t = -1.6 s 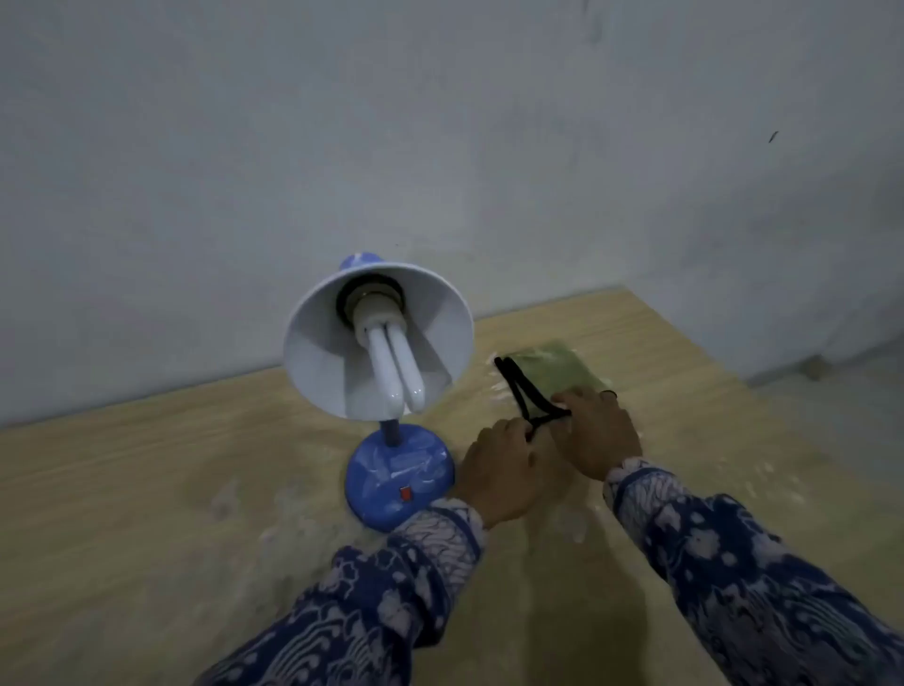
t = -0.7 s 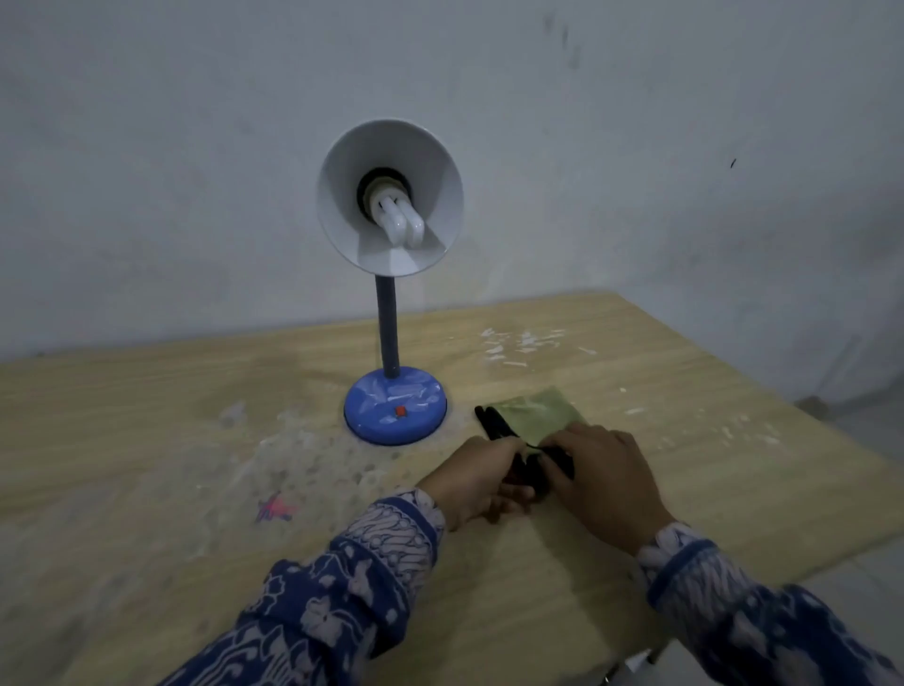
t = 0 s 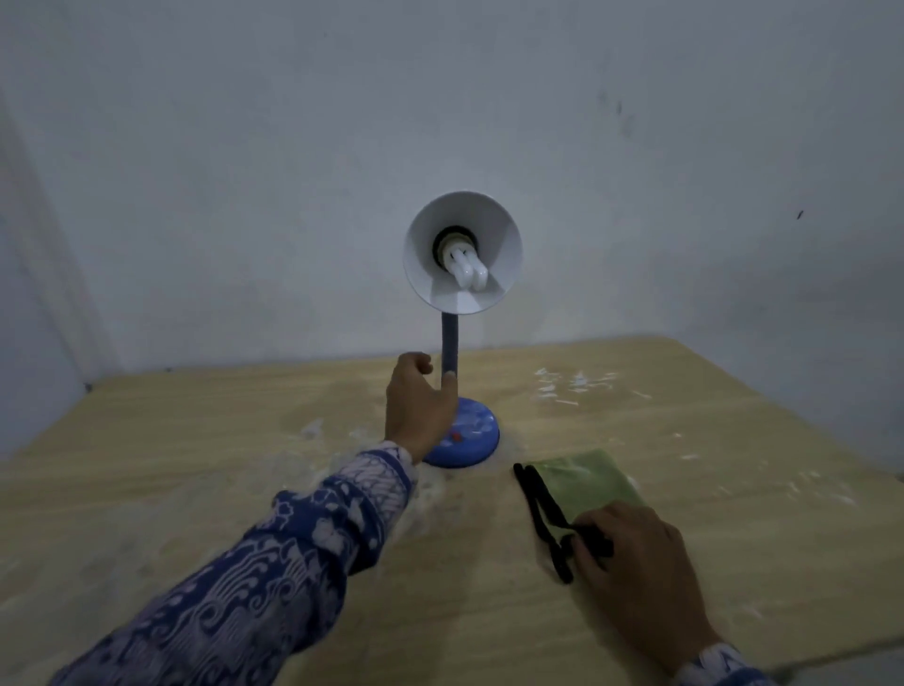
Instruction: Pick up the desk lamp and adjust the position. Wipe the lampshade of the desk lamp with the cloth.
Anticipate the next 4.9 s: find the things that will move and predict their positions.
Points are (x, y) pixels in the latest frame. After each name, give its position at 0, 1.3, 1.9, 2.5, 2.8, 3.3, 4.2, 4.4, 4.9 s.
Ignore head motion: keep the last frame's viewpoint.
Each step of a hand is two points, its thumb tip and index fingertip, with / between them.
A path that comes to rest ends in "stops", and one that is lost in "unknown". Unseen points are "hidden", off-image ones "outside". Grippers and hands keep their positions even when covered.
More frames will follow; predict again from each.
blue desk lamp: (459, 283) (393, 290) (466, 358) (476, 416) (480, 424) (484, 439) (468, 460) (470, 450) (481, 445)
green cloth with black trim: (579, 495) (505, 478) (505, 478) (583, 518) (573, 490) (495, 377) (315, 364) (343, 356) (419, 331)
left hand: (449, 372)/(429, 362) (358, 341)/(354, 337) (394, 353)/(396, 343) (397, 378)/(403, 365) (400, 381)/(406, 365) (408, 381)/(416, 368) (413, 374)/(421, 369) stops
right hand: (578, 554)/(582, 546) (464, 465)/(476, 471) (572, 481)/(569, 478) (621, 526)/(654, 545) (616, 443)/(619, 446) (619, 352)/(617, 344) (471, 406)/(470, 336) (476, 366)/(470, 328) (548, 298)/(509, 305)

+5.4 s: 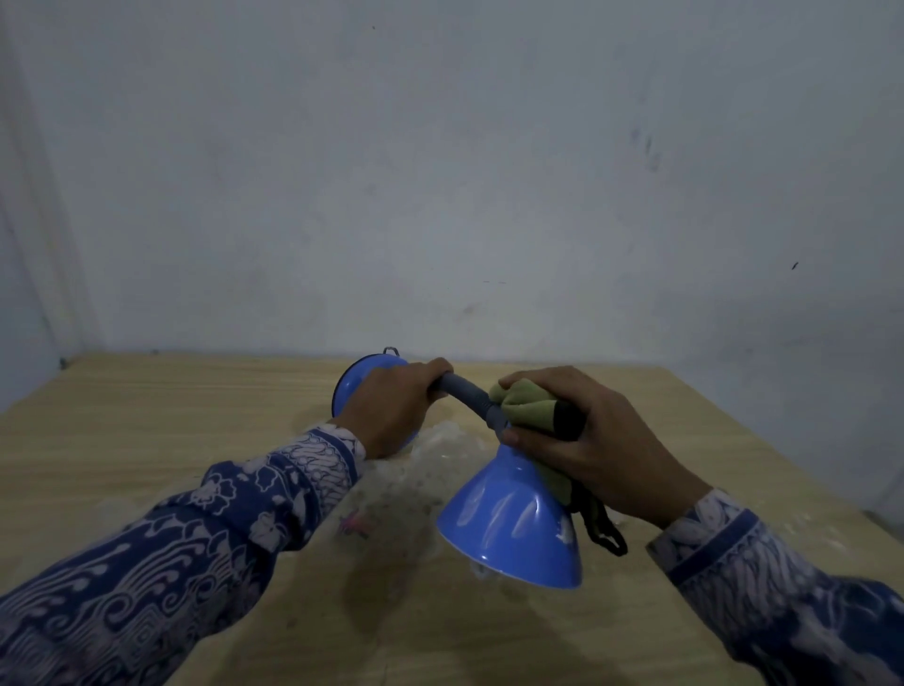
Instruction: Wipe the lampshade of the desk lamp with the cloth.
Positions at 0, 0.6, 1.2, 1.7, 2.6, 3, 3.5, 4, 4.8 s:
blue desk lamp: (506, 489) (520, 488) (518, 479) (504, 481) (530, 507) (543, 518) (542, 527) (515, 519) (484, 540)
green cloth with black trim: (542, 417) (596, 394) (571, 410) (562, 412) (586, 438) (601, 448) (603, 449) (644, 428) (583, 444)
left hand: (442, 382)/(446, 378) (442, 383)/(449, 381) (442, 391)/(448, 375) (491, 392)/(503, 428) (530, 431)/(532, 454) (537, 438)/(538, 456) (536, 446)/(540, 463) (518, 433)/(530, 451) (481, 431)/(497, 453)
right hand: (505, 436)/(503, 387) (603, 338)/(565, 360) (530, 400)/(520, 375) (529, 392)/(509, 382) (590, 450)/(542, 409) (622, 466)/(558, 427) (616, 470)/(562, 426) (645, 422)/(613, 389) (585, 444)/(538, 404)

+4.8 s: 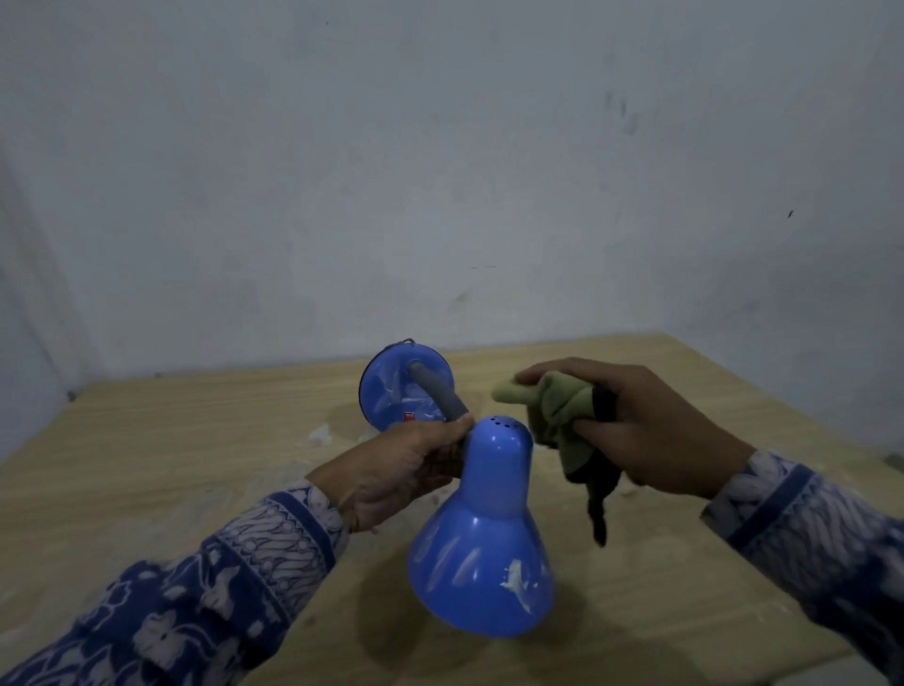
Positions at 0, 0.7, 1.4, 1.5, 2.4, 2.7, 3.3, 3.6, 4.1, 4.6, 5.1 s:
blue desk lamp: (486, 523) (442, 512) (399, 517) (396, 507) (404, 453) (405, 438) (405, 428) (389, 430) (379, 435) (359, 445) (365, 454)
green cloth with black trim: (571, 419) (508, 422) (466, 446) (478, 448) (451, 404) (483, 365) (530, 386) (490, 433) (467, 499) (517, 493) (487, 467)
left hand: (472, 417)/(492, 437) (417, 424)/(438, 434) (389, 415)/(415, 424) (382, 412)/(406, 420) (392, 368)/(395, 376) (392, 365)/(387, 370) (390, 362)/(409, 366) (384, 362)/(411, 384) (381, 364)/(405, 383) (367, 361)/(396, 376) (359, 373)/(395, 377)
right hand: (573, 419)/(522, 384) (509, 431)/(465, 370) (460, 454)/(414, 402) (477, 453)/(428, 405) (480, 423)/(413, 409) (480, 371)/(441, 338) (528, 382)/(490, 337) (495, 429)/(455, 399) (478, 508)/(422, 457) (514, 467)/(496, 461) (487, 420)/(464, 424)

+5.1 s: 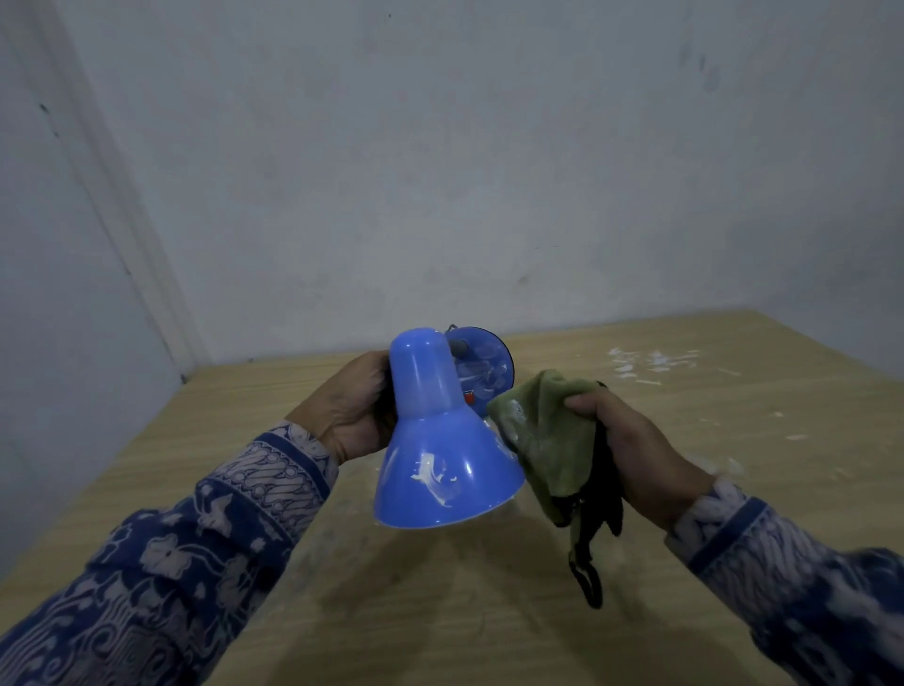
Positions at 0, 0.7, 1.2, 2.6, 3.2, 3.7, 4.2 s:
blue desk lamp: (442, 427) (440, 436) (447, 430) (510, 320) (509, 290) (528, 300) (579, 349)
green cloth with black trim: (562, 441) (547, 499) (550, 462) (642, 384) (665, 353) (732, 322) (672, 298)
left hand: (435, 350)/(468, 354) (447, 354)/(474, 365) (448, 355)/(489, 365) (476, 300)/(477, 301) (478, 295)/(467, 272) (494, 299)/(505, 287) (532, 309)/(557, 292)
right hand: (561, 395)/(538, 399) (551, 503)/(521, 479) (548, 445)/(517, 446) (664, 323)/(624, 329) (719, 297)/(641, 299) (749, 275)/(712, 253) (680, 269)/(643, 268)

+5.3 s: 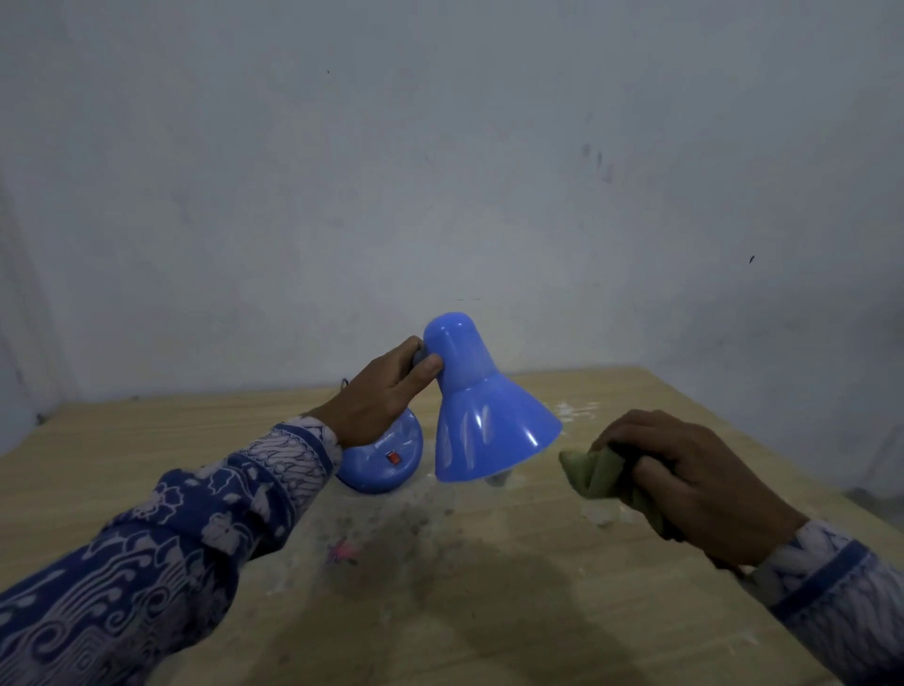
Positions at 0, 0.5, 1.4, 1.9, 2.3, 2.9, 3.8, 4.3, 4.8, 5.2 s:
blue desk lamp: (472, 402) (458, 395) (456, 409) (444, 418) (456, 409) (476, 368) (504, 406) (489, 384) (503, 402) (499, 398)
green cloth with black trim: (610, 474) (608, 444) (533, 366) (556, 443) (562, 425) (630, 423) (565, 389) (582, 471) (556, 365) (576, 477)
left hand: (448, 355)/(445, 364) (420, 357)/(439, 341) (441, 351)/(453, 340) (428, 360)/(440, 362) (425, 359)/(445, 347) (455, 324)/(440, 344) (489, 355)/(456, 382) (467, 336)/(452, 356) (485, 349)/(462, 373) (479, 347)/(463, 369)
right hand: (632, 449)/(595, 462) (626, 412)/(568, 405) (508, 385)/(519, 350) (541, 446)/(533, 435) (547, 418)/(532, 415) (642, 367)/(603, 389) (556, 394)/(537, 384) (581, 473)/(561, 479) (557, 367)/(538, 366) (590, 488)/(566, 476)

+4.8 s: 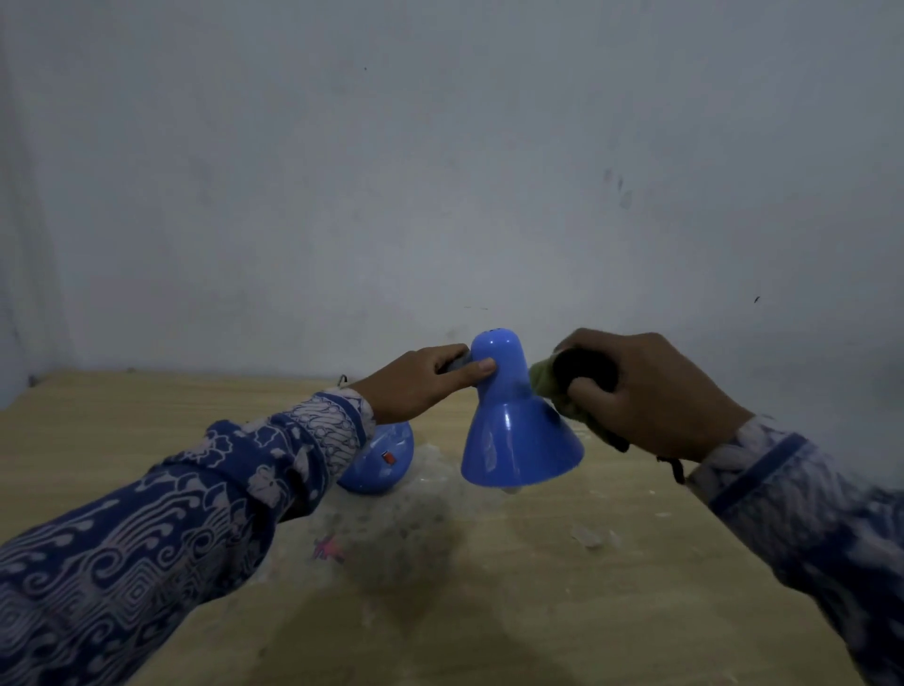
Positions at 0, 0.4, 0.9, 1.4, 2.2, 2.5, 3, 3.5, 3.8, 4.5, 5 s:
blue desk lamp: (508, 413) (504, 408) (506, 395) (489, 395) (490, 389) (490, 388) (483, 382) (498, 391) (497, 393) (515, 390) (504, 345)
green cloth with black trim: (571, 382) (579, 495) (659, 415) (501, 431) (632, 438) (648, 430) (662, 452) (638, 409) (546, 426) (504, 506) (489, 425)
left hand: (498, 358)/(468, 380) (492, 356)/(469, 376) (487, 342)/(488, 354) (496, 349)/(478, 371) (465, 339)/(471, 357) (461, 340)/(465, 359) (451, 339)/(456, 357) (479, 341)/(472, 364) (493, 344)/(488, 365) (499, 343)/(491, 368) (503, 348)/(490, 376)
right hand: (571, 384)/(552, 380) (593, 508)/(569, 493) (649, 369)/(629, 379) (505, 435)/(523, 427) (648, 373)/(599, 394) (653, 373)/(617, 396) (632, 397)/(646, 444) (623, 341)/(604, 357) (511, 376)/(520, 372) (481, 469)/(499, 472) (486, 394)/(498, 391)

